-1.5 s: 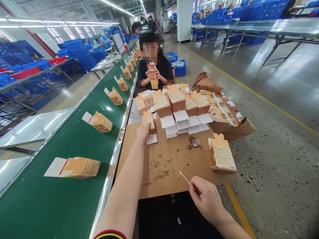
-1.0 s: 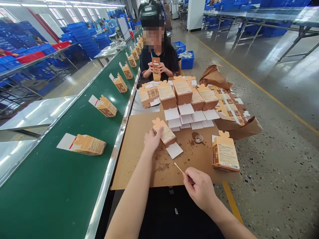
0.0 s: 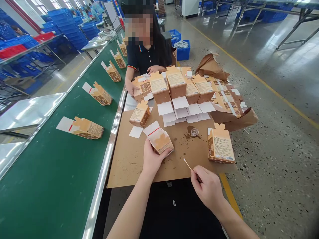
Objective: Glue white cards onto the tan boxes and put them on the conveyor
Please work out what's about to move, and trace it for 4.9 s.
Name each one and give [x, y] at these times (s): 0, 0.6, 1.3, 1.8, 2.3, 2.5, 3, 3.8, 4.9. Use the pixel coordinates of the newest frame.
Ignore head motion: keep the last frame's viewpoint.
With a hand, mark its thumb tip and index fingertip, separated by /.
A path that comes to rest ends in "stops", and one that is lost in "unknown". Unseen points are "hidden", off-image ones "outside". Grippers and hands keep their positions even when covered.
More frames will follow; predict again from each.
cotton glue swab: [188, 165] [184, 170] [184, 168] [198, 140] [196, 131] [189, 143] [170, 157] [179, 168] [185, 165]
tan box with white flaps: [160, 140] [113, 148] [101, 89] stops
tan box with white flaps: [140, 115] [140, 115] [140, 115] [141, 115] [145, 137] [149, 138] [151, 140] [77, 165] [81, 117]
left hand: [170, 148]/[155, 136] [122, 150]/[108, 148] [84, 168]/[56, 172] [144, 113]/[141, 116] [149, 141]/[145, 136] [156, 143]/[148, 138] [159, 146]/[147, 139] [100, 164]/[72, 172] [148, 123]/[141, 122]
right hand: [194, 169]/[196, 183] [190, 174]/[195, 188] [188, 174]/[193, 186] [202, 143]/[206, 152] [198, 130]/[203, 137] [193, 146]/[196, 154] [174, 159]/[174, 166] [185, 172]/[190, 184] [190, 168]/[194, 181]

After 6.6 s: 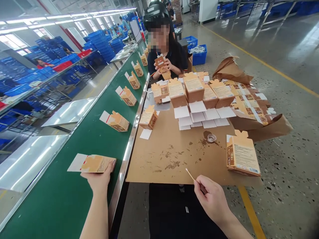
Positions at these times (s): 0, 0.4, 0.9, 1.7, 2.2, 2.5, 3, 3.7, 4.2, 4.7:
cotton glue swab: [190, 175] [196, 173] [203, 175] [181, 161] [195, 167] [199, 172] [192, 174] [200, 174] [213, 165] [212, 136]
tan box with white flaps: [97, 164] [129, 82] stops
tan box with white flaps: [148, 118] [148, 118] [150, 121] [166, 138] [171, 144] [175, 149] [99, 158] [97, 141] stops
tan box with white flaps: hidden hidden hidden [158, 113] [158, 113] [158, 113] [158, 113] [158, 113] [160, 123] [159, 140]
left hand: [114, 160]/[90, 166] [106, 167]/[94, 168] [151, 121]/[146, 121] [172, 143]/[166, 138] [177, 154]/[165, 143] [177, 157]/[164, 146] [114, 155]/[92, 159] [138, 124]/[136, 123] [163, 125]/[156, 122] [162, 144]/[160, 139]
right hand: [196, 180]/[202, 193] [200, 177]/[206, 191] [208, 180]/[213, 195] [183, 163]/[183, 168] [201, 172]/[207, 184] [205, 178]/[214, 191] [198, 179]/[206, 192] [206, 179]/[213, 194] [219, 171]/[227, 187] [217, 138]/[217, 145]

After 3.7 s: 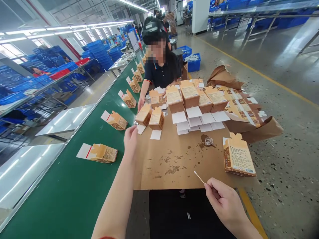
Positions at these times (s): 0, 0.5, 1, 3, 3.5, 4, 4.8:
cotton glue swab: [200, 178] [212, 168] [209, 140] [190, 177] [200, 183] [216, 160] [200, 154]
tan box with white flaps: [157, 119] [158, 128] [158, 145] [94, 165] [121, 118] stops
tan box with white flaps: [144, 115] [144, 115] [144, 115] [144, 115] [144, 115] [152, 120] [163, 149]
left hand: [136, 131]/[135, 130] [161, 130]/[155, 127] [161, 150]/[159, 145] [112, 168]/[85, 173] unknown
right hand: [205, 183]/[213, 198] [218, 173]/[226, 189] [214, 142]/[215, 148] [196, 182]/[203, 195] [204, 190]/[213, 204] [224, 166]/[229, 179] [206, 157]/[208, 166]

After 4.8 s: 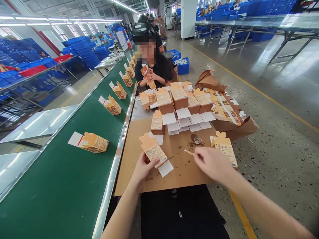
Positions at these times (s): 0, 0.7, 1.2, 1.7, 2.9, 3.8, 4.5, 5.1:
cotton glue swab: [189, 153] [188, 176] [183, 184] [188, 182] [199, 140] [182, 173] [183, 182] [189, 181]
tan box with white flaps: [154, 151] [162, 162] [106, 164] [105, 126] stops
tan box with white flaps: hidden hidden hidden [142, 125] [149, 153] [156, 158] [75, 178] [82, 159]
left hand: [159, 157]/[153, 151] [164, 173]/[153, 163] [114, 170]/[91, 174] [104, 177]/[77, 181] [157, 157]/[153, 153] [165, 168]/[152, 157] [97, 173]/[68, 184] [118, 137]/[114, 136]
right hand: [195, 155]/[198, 164] [194, 181]/[202, 190] [188, 188]/[198, 197] [191, 186]/[203, 197] [203, 140]/[207, 145] [187, 176]/[192, 186] [187, 185]/[197, 196] [194, 183]/[204, 196]

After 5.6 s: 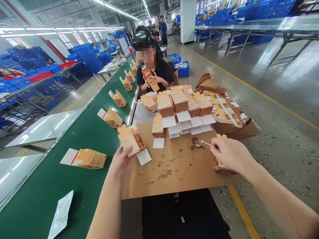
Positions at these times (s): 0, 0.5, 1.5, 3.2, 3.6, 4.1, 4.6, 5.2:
cotton glue swab: [206, 143] [202, 145] [192, 180] [197, 182] [177, 180] [177, 175] [191, 189] [185, 187]
tan box with white flaps: [132, 140] [153, 155] [160, 166] [104, 124] stops
tan box with white flaps: hidden hidden hidden [137, 139] [156, 154] [159, 157] [160, 162] [83, 175]
left hand: [134, 144]/[132, 143] [160, 159]/[152, 154] [169, 176]/[155, 169] [138, 142]/[129, 137] [165, 161]/[156, 155] [168, 166]/[155, 158] [166, 171]/[151, 165] [106, 173]/[81, 179]
right hand: [214, 147]/[220, 153] [206, 147]/[211, 154] [197, 184]/[205, 197] [204, 187]/[212, 202] [182, 181]/[184, 192] [181, 178]/[181, 187] [197, 195]/[203, 211] [189, 193]/[199, 206]

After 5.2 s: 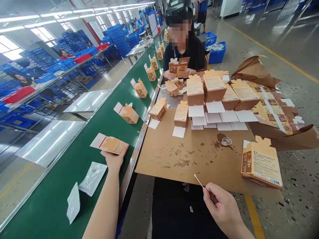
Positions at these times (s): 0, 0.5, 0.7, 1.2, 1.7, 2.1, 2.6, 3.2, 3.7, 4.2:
cotton glue swab: [199, 181] [206, 185] [210, 186] [231, 141] [226, 141] [184, 170] [205, 178] [199, 180] [207, 179] [230, 169]
tan box with white flaps: [113, 145] [119, 132] stops
tan box with white flaps: [159, 110] [159, 110] [160, 109] [149, 137] [168, 145] [172, 145] [178, 157] [111, 158] [116, 139] [116, 139]
left hand: [128, 147]/[109, 147] [143, 119]/[141, 116] [158, 109]/[154, 109] [151, 139]/[149, 132] [175, 151]/[167, 145] [178, 154]/[166, 144] [184, 167]/[169, 158] [126, 157]/[104, 159] [129, 151]/[112, 150] unknown
right hand: [204, 188]/[212, 203] [212, 192]/[217, 208] [217, 193]/[223, 212] [241, 142]/[241, 152] [231, 142]/[233, 151] [187, 174]/[187, 181] [213, 183]/[218, 197] [202, 186]/[212, 198] [211, 183]/[219, 198] [238, 174]/[247, 190]

